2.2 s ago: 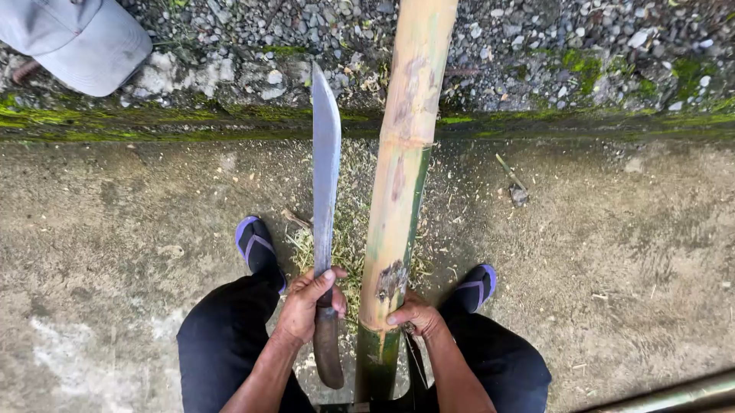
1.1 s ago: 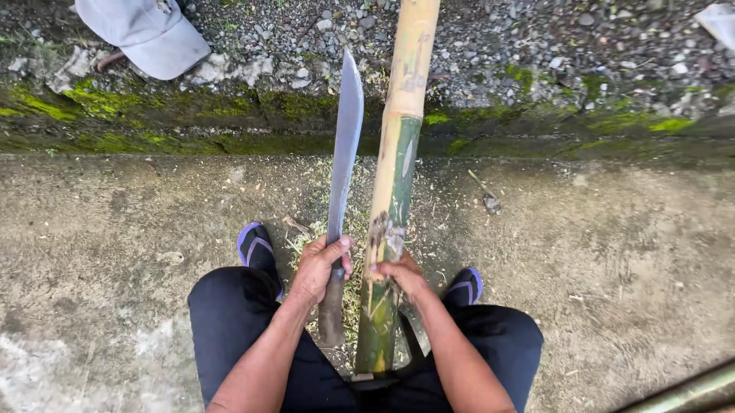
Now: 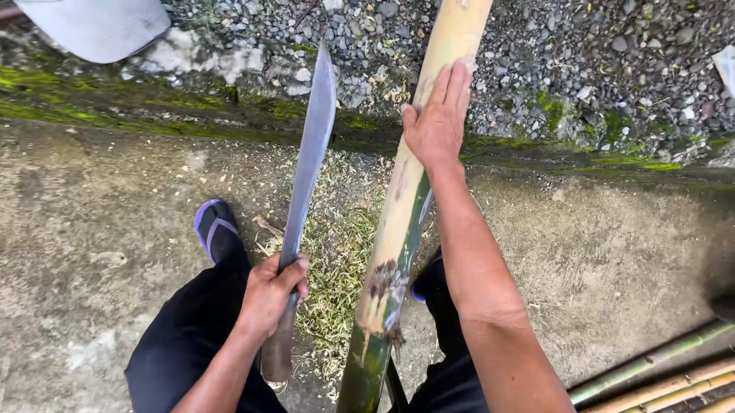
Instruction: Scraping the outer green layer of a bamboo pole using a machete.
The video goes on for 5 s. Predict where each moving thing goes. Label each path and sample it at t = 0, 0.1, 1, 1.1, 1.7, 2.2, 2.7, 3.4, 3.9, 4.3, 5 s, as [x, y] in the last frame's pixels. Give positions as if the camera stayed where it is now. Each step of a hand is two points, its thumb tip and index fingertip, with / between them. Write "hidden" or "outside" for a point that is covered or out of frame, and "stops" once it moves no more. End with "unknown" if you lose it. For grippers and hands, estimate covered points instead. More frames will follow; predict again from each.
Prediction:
machete with wooden handle: [300, 209] [300, 199] [315, 198] [314, 201] [312, 201] [306, 239] [315, 248] [321, 261] [327, 235] [331, 203] [323, 172]
thick, partly scraped bamboo pole: [411, 178] [411, 178] [411, 178] [411, 178] [411, 178] [411, 178] [411, 178] [411, 178] [411, 178] [420, 160] [420, 178]
left hand: [304, 262]/[308, 267] [306, 256]/[312, 259] [314, 255]/[318, 255] [315, 255]/[319, 255] [315, 265]/[320, 266] [313, 293]/[314, 292] [321, 289]/[323, 293] [327, 295]/[331, 292] [331, 287]/[334, 276] [330, 270]/[334, 262] [324, 242]/[330, 235]
right hand: [407, 105]/[454, 64] [409, 95]/[457, 52] [422, 60]/[470, 21] [427, 45]/[477, 20] [419, 94]/[446, 64] [387, 239]/[413, 209] [384, 328]/[395, 289] [385, 341]/[392, 300] [418, 282]/[426, 293] [400, 239]/[428, 207] [415, 222]/[412, 196]

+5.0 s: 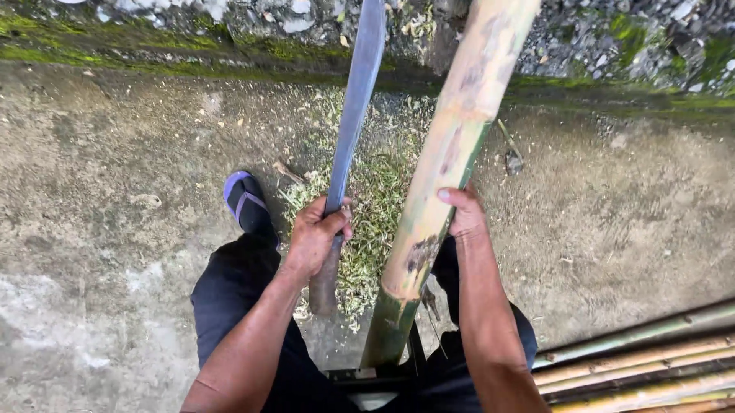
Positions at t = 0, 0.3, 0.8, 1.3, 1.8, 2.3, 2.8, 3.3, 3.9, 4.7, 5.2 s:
machete with wooden handle: [348, 140] [348, 133] [348, 120] [336, 120] [337, 118] [336, 127] [340, 136] [348, 143] [337, 210] [418, 165] [433, 89]
thick, partly scraped bamboo pole: [452, 147] [474, 165] [436, 162] [442, 168] [436, 157] [436, 145] [430, 134] [425, 148] [435, 134] [438, 118] [438, 118]
left hand: [347, 215]/[353, 207] [346, 209]/[351, 201] [349, 199]/[355, 190] [348, 194]/[354, 183] [349, 194]/[355, 183] [348, 200]/[354, 188] [350, 208]/[354, 195] [354, 214]/[358, 203] [344, 261]/[351, 252] [412, 181]/[379, 180] [430, 99]/[396, 96]
right hand: [443, 197]/[442, 165] [459, 210]/[449, 175] [420, 206]/[427, 174] [417, 206]/[433, 176] [409, 198]/[433, 172] [411, 193]/[428, 164] [392, 248]/[411, 213] [390, 246]/[405, 220] [394, 258]/[413, 230] [493, 168]/[511, 143] [503, 107]/[517, 86]

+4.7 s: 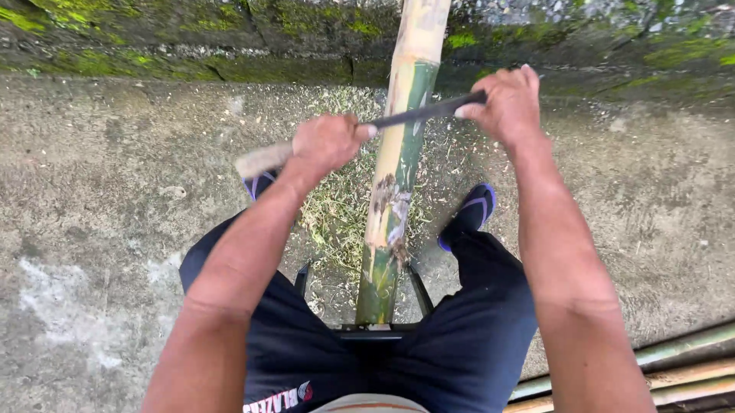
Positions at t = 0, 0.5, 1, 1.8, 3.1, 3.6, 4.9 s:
machete with wooden handle: [385, 122] [395, 59] [396, 68] [371, 158] [391, 67] [379, 152] [393, 72]
left hand: [376, 129]/[352, 139] [388, 61]/[362, 66] [391, 73]/[366, 77] [371, 155]/[346, 161] [388, 67]/[363, 71] [378, 162]/[351, 165] [386, 79]/[365, 79]
right hand: [457, 122]/[470, 97] [463, 71]/[476, 56] [459, 79]/[470, 53] [439, 163]/[453, 150] [459, 82]/[470, 69] [447, 157]/[457, 153] unknown

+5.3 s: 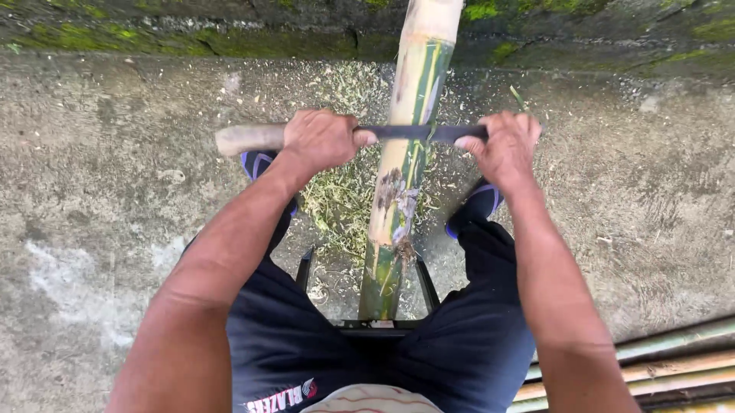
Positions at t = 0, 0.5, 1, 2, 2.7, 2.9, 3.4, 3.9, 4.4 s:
machete with wooden handle: [382, 132] [400, 48] [374, 152] [380, 127] [376, 152] [393, 86] [380, 153] [399, 67] [402, 49]
left hand: [377, 131]/[349, 135] [383, 57]/[360, 59] [365, 149]/[342, 152] [367, 126]/[340, 134] [355, 155]/[332, 159] [372, 96]/[341, 105] [352, 153]/[329, 159] [382, 71]/[349, 86] [390, 55]/[363, 55]
right hand: [458, 141]/[477, 128] [476, 61]/[496, 41] [447, 158]/[468, 143] [451, 137]/[473, 129] [436, 160]/[462, 142] [455, 96]/[483, 89] [438, 154]/[464, 136] [468, 75]/[490, 64] [480, 63]/[497, 44]

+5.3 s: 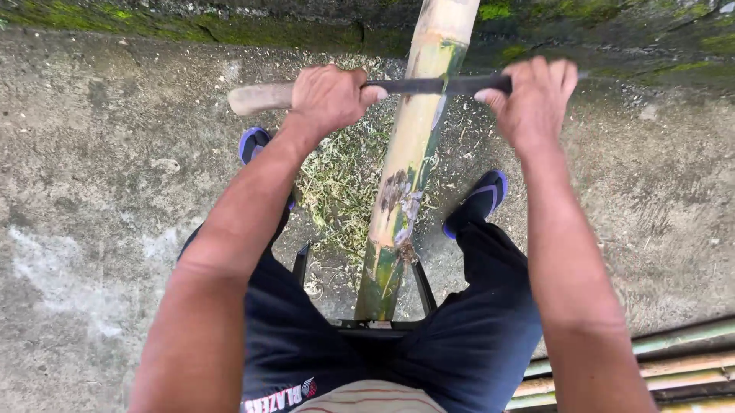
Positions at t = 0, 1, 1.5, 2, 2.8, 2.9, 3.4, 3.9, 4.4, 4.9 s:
machete with wooden handle: [405, 86] [410, 107] [421, 106] [410, 136] [394, 208] [388, 229] [396, 172] [390, 187] [392, 177] [395, 166]
left hand: [393, 87]/[358, 95] [383, 109]/[353, 115] [383, 113]/[356, 120] [398, 146]/[369, 147] [390, 210]/[363, 208] [387, 225]/[362, 221] [382, 181]/[361, 178] [373, 184]/[352, 187] [361, 177]/[351, 181] [373, 169]/[357, 159]
right hand: [483, 96]/[507, 81] [478, 119]/[506, 105] [482, 105]/[514, 83] [478, 145]/[498, 129] [459, 210]/[472, 201] [455, 223]/[470, 214] [462, 186]/[487, 172] [460, 197]/[481, 185] [457, 187]/[482, 170] [462, 178]/[486, 160]

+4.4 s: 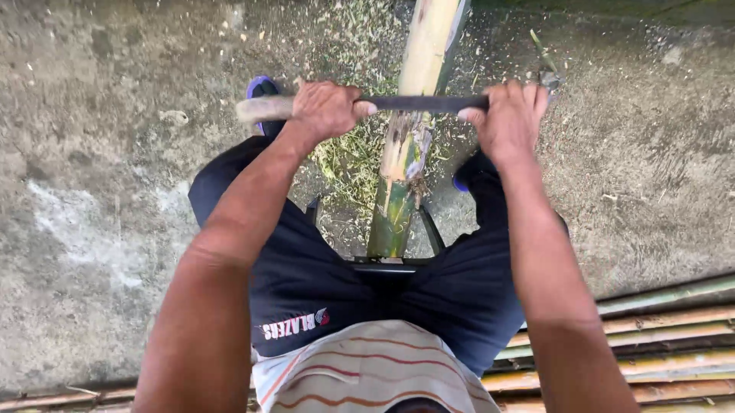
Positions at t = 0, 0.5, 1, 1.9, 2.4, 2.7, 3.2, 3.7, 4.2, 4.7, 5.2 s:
machete with wooden handle: [396, 103] [400, 92] [412, 48] [402, 89] [402, 64] [398, 93] [392, 128] [398, 145] [398, 174] [393, 176] [398, 161]
left hand: [365, 103]/[355, 111] [377, 93]/[360, 87] [387, 57]/[362, 59] [378, 93]/[356, 101] [362, 83]/[353, 82] [369, 94]/[357, 97] [380, 130]/[360, 132] [388, 159]/[363, 157] [388, 172]/[365, 174] [386, 175]/[361, 181] [387, 160]/[368, 160]
right hand: [463, 109]/[488, 91] [468, 103]/[493, 82] [481, 64]/[507, 46] [467, 102]/[490, 78] [471, 81]/[494, 61] [464, 92]/[484, 80] [457, 135]/[474, 121] [460, 157]/[478, 143] [459, 171]/[476, 157] [460, 174]/[478, 166] [465, 162]/[486, 148]

